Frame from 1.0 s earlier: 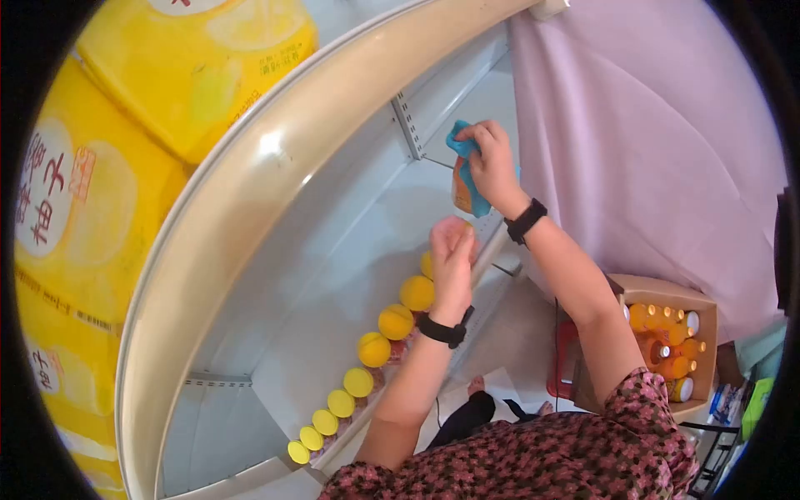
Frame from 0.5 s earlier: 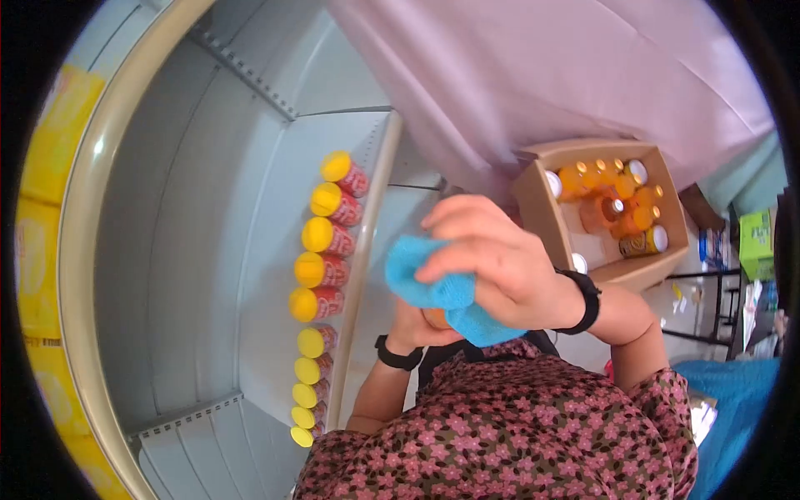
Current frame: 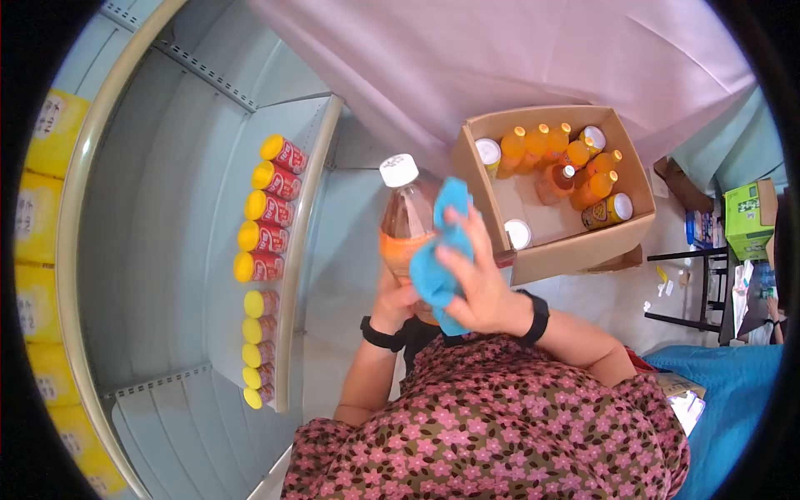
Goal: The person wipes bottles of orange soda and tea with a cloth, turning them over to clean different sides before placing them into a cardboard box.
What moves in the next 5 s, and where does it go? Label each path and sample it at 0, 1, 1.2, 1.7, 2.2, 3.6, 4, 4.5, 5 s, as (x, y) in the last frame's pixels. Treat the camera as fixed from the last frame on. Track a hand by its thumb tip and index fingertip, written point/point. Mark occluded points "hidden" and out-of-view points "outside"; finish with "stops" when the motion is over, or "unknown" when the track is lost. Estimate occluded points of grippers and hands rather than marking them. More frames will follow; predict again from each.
large tea bottle with orange label and white cap: (408, 244) (538, 335) (523, 314) (449, 283) (485, 304) (447, 282) (442, 274) (445, 284) (475, 288)
blue cleaning cloth: (439, 260) (562, 285) (544, 263) (493, 262) (510, 265) (502, 285) (508, 250) (502, 276) (523, 259)
left hand: (417, 279)/(418, 230) (496, 334)/(502, 275) (490, 326)/(483, 277) (427, 305)/(431, 265) (444, 320)/(466, 275) (449, 301)/(431, 266) (432, 307)/(421, 263) (478, 307)/(430, 275) (507, 318)/(436, 287)
right hand: (436, 299)/(428, 258) (547, 298)/(519, 290) (525, 265)/(506, 253) (476, 266)/(457, 223) (505, 258)/(457, 238) (475, 280)/(457, 223) (497, 230)/(459, 233) (487, 237)/(451, 250) (510, 240)/(483, 239)

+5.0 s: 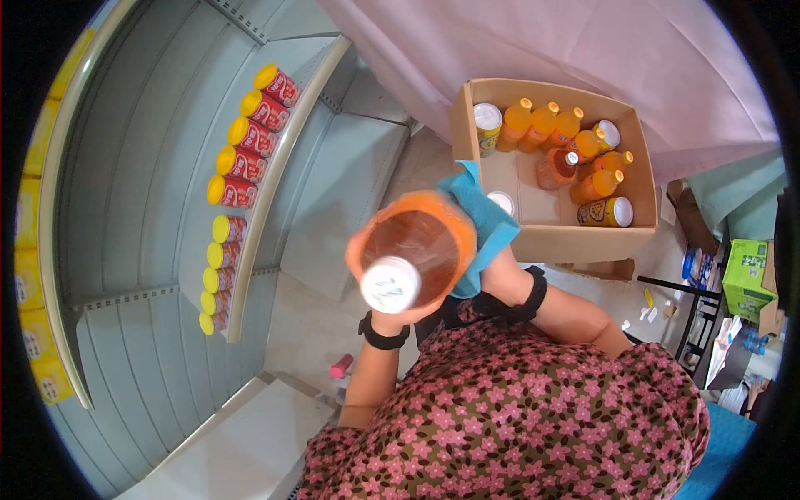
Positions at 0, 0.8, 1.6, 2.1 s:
large tea bottle with orange label and white cap: (419, 244) (539, 216) (526, 160) (527, 155)
blue cleaning cloth: (482, 225) (578, 210) (537, 161) (541, 156)
left hand: (449, 287)/(373, 233) (544, 250)/(544, 173) (490, 263)/(483, 235) (499, 273)/(493, 244)
right hand: (470, 200)/(442, 193) (588, 211)/(583, 173) (539, 149)/(551, 144) (538, 144)/(552, 137)

